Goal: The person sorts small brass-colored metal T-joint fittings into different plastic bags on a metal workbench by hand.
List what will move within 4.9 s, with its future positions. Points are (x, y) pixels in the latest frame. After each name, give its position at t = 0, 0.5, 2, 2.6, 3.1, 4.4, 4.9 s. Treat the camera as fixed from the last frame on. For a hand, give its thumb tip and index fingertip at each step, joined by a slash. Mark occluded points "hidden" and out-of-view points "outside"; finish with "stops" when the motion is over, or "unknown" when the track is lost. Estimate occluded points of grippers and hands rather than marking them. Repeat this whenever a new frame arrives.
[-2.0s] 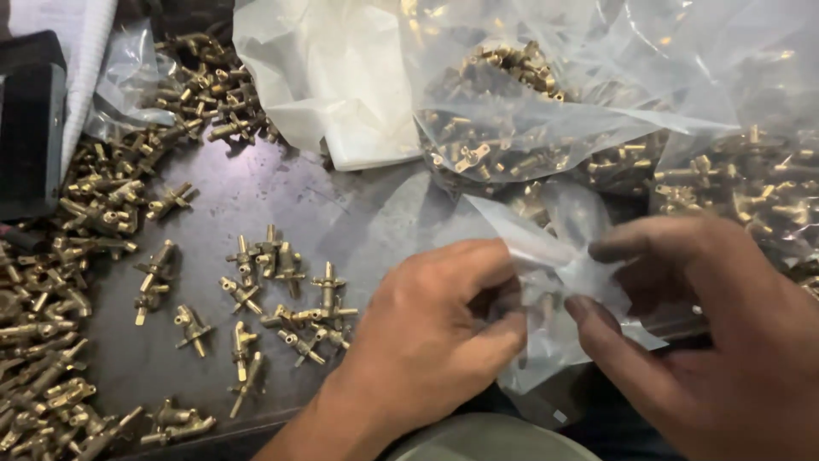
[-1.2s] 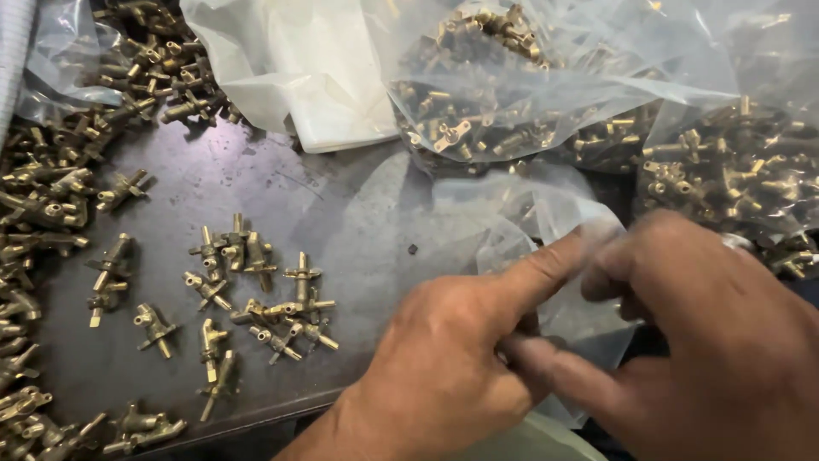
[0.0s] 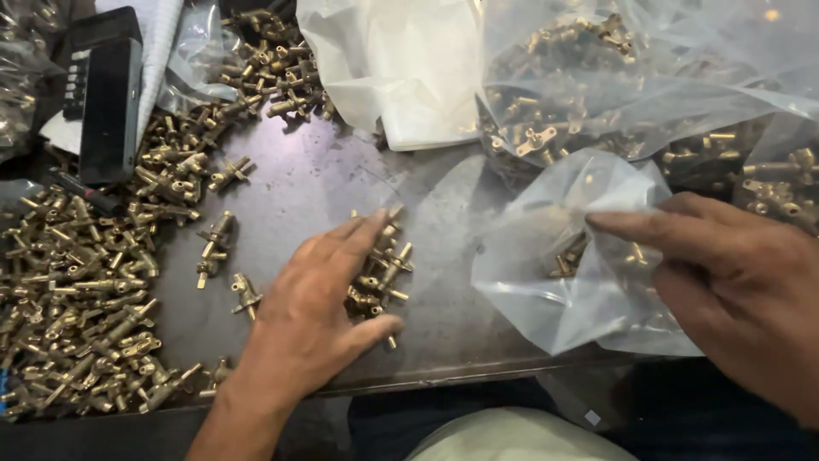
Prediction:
clear plastic bag: (582, 256) (574, 253) (583, 253) (584, 254) (580, 251) (634, 240) (590, 238)
handful of brass fittings: (380, 271) (408, 252) (408, 252) (408, 252) (408, 252) (608, 238) hidden
handful of brass fittings: hidden (227, 256) (227, 256) (227, 256) (227, 256) hidden (276, 247)
left hand: (398, 325)/(381, 217) (337, 292)/(327, 238) (401, 248)/(390, 207) (423, 422)/(330, 281) (452, 306)/(425, 179) (393, 223)/(386, 185) (302, 275)/(283, 219)
right hand: (663, 271)/(601, 223) (647, 257)/(626, 229) (665, 262)/(629, 224) (658, 268)/(620, 228) (629, 285)/(594, 240) (744, 260)/(771, 117) (651, 262)/(638, 163)

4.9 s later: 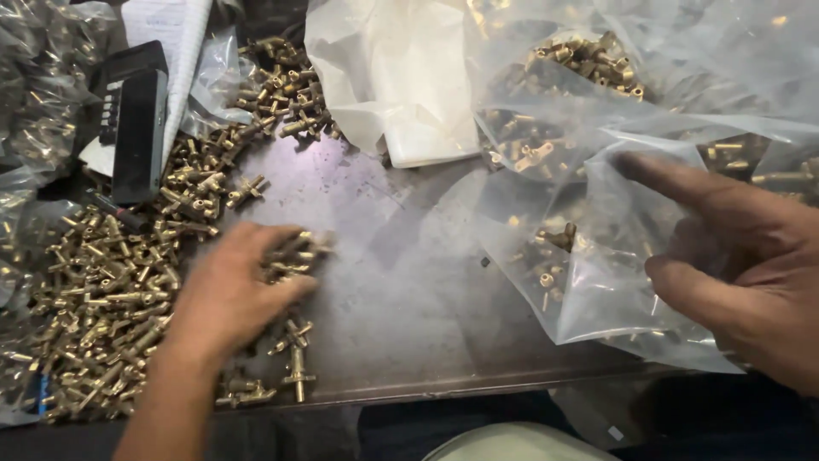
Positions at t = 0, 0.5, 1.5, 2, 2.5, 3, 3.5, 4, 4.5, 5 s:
clear plastic bag: (595, 250) (599, 246) (601, 247) (606, 245) (607, 241) (605, 236) (648, 246) (616, 235) (593, 246) (597, 245)
handful of brass fittings: (289, 260) (356, 277) (368, 273) (400, 241) (456, 229) (460, 212) (646, 233) hidden hidden hidden
handful of brass fittings: (271, 374) (271, 374) (271, 374) (271, 374) (271, 374) (271, 374) (271, 374) (271, 374) (298, 357) (360, 325)
left hand: (315, 287)/(297, 232) (326, 327)/(315, 257) (354, 322)/(342, 269) (397, 274)/(381, 208) (465, 246)/(452, 218) (468, 232)/(449, 215) (644, 294)/(655, 199) (341, 230)/(326, 191) (304, 355)/(271, 306) (329, 376)/(309, 351)
right hand: (657, 274)/(641, 176) (659, 271)/(643, 173) (655, 271)/(641, 174) (652, 273)/(637, 178) (663, 277)/(656, 171) (669, 290)/(677, 164) (686, 279)/(704, 144) (712, 273)/(737, 154) (675, 275)/(658, 176) (666, 275)/(651, 174)

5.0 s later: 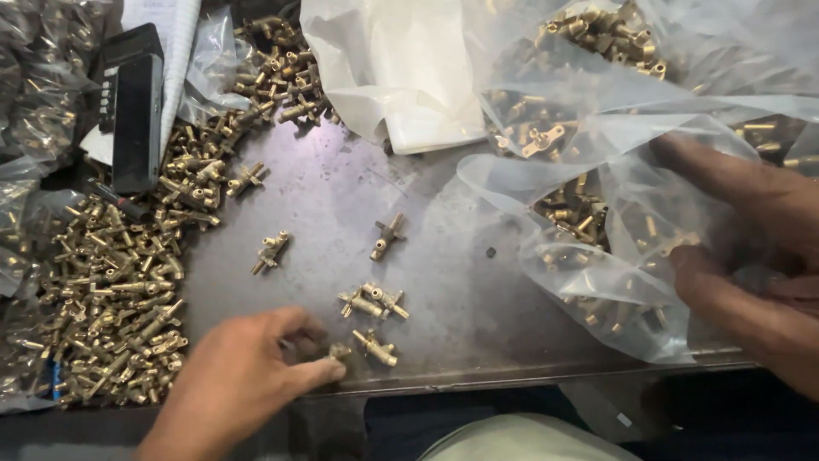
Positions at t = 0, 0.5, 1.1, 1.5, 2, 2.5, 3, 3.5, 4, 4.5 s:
clear plastic bag: (608, 230) (603, 233) (605, 233) (607, 231) (609, 221) (677, 227) (644, 216) (600, 217) (602, 221) (595, 221)
handful of brass fittings: (365, 314) (383, 288) (387, 288) (409, 274) (402, 254) (682, 215) hidden hidden hidden hidden
heap of brass fittings: (118, 301) (118, 301) (118, 301) (118, 301) (118, 301) (118, 301) (118, 301) (135, 294) (255, 280) (321, 235)
left hand: (334, 364)/(314, 340) (318, 284)/(314, 265) (382, 340)/(363, 265) (438, 315)/(426, 253) (439, 271)/(411, 233) (802, 260)/(771, 127) (490, 283)/(461, 243) (130, 259)/(84, 234) (216, 231)/(207, 215) (418, 367)/(393, 273)
right hand: (681, 262)/(667, 155) (667, 258)/(657, 154) (673, 263)/(659, 153) (676, 260)/(663, 154) (675, 270)/(683, 152) (691, 288)/(721, 120) (725, 262)/(748, 118) (686, 247)/(693, 118) (678, 251)/(675, 136) (664, 261)/(667, 146)

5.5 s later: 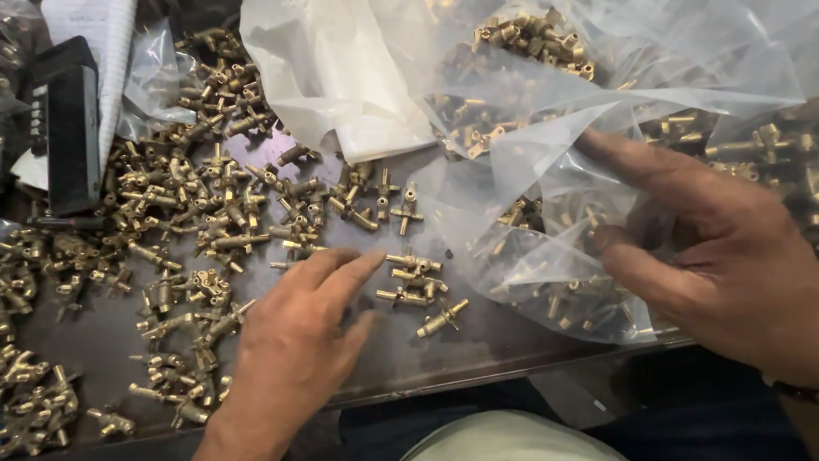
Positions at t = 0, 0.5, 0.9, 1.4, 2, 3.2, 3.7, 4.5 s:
clear plastic bag: (544, 230) (548, 231) (549, 231) (547, 223) (564, 221) (558, 224) (561, 234) (560, 235)
handful of brass fittings: (420, 292) (420, 292) (440, 288) (446, 294) (426, 296) hidden hidden hidden
handful of brass fittings: (377, 202) (377, 202) (377, 202) (377, 202) (377, 202) (370, 200) (416, 272) (438, 307)
left hand: (376, 323)/(380, 251) (344, 234)/(364, 201) (415, 269)/(403, 239) (453, 345)/(458, 277) (448, 323)/(440, 293) (384, 213)/(350, 172) (410, 288)/(415, 214) (369, 282)/(359, 254)
right hand: (602, 251)/(588, 155) (599, 246)/(586, 147) (604, 253)/(587, 153) (621, 252)/(604, 147) (621, 270)/(593, 146) (628, 252)/(603, 153) (642, 244)/(634, 152) (642, 229)/(636, 151)

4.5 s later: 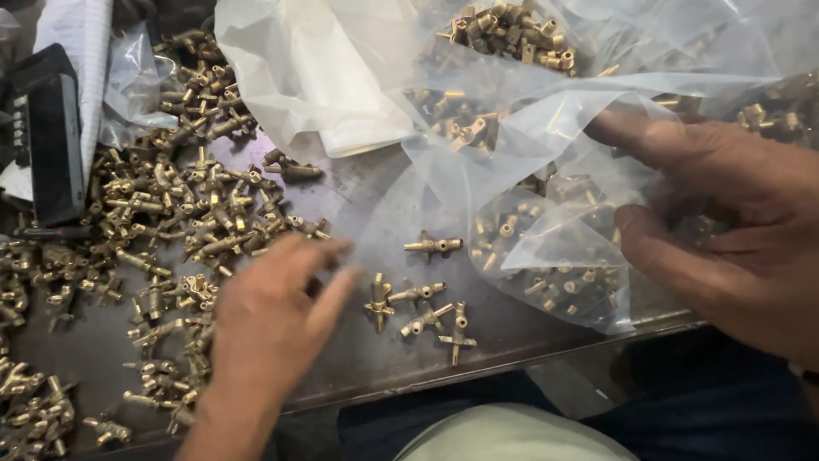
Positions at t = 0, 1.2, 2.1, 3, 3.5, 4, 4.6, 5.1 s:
clear plastic bag: (544, 218) (547, 212) (555, 196) (590, 189) (601, 184) (598, 189) (602, 207) (547, 211)
handful of brass fittings: (425, 297) (443, 295) (352, 267) (568, 187) (567, 187) (558, 185) hidden hidden
left hand: (354, 274)/(343, 245) (460, 343)/(455, 230) (417, 301)/(392, 243) (483, 237)/(506, 184) (513, 203)/(525, 184) (488, 188)/(471, 182) (483, 297)/(485, 250) (388, 269)/(389, 275)
right hand: (627, 209)/(618, 127) (624, 218)/(599, 133) (618, 251)/(615, 117) (650, 217)/(634, 79) (677, 198)/(664, 60) (678, 199)/(682, 46) (650, 277)/(641, 104) (613, 271)/(607, 103)

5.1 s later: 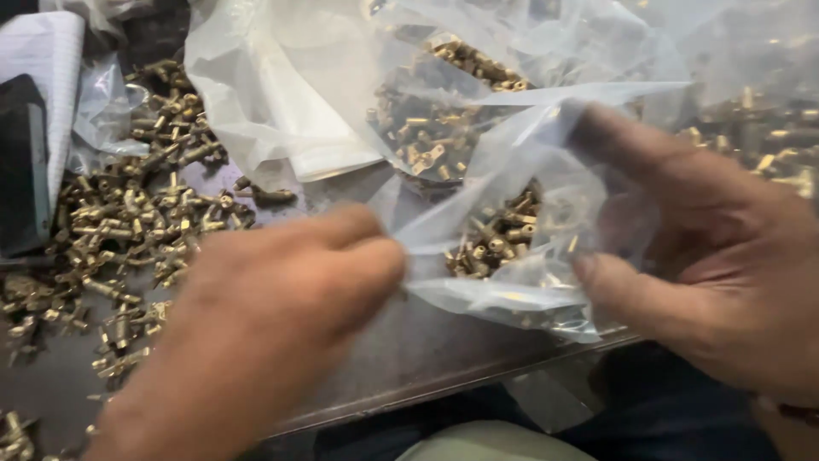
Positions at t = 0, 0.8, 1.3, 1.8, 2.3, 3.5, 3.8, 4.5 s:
clear plastic bag: (518, 224) (521, 227) (525, 225) (518, 219) (540, 213) (541, 207) (580, 200) (521, 214)
handful of brass fittings: hidden (360, 312) (401, 329) (388, 275) (396, 285) (381, 290) (614, 168) hidden
handful of brass fittings: hidden hidden hidden hidden hidden hidden (267, 200) (238, 221)
left hand: (372, 281)/(374, 288) (324, 362)/(318, 272) (375, 375)/(376, 302) (346, 296)/(349, 258) (363, 293)/(356, 228) (417, 319)/(393, 283) (629, 199)/(594, 137) (252, 242)/(230, 171)
right hand: (580, 278)/(567, 126) (599, 238)/(587, 109) (601, 237)/(582, 116) (594, 236)/(582, 117) (634, 206)/(604, 78) (609, 247)/(610, 102) (618, 242)/(620, 90) (621, 228)/(591, 126)

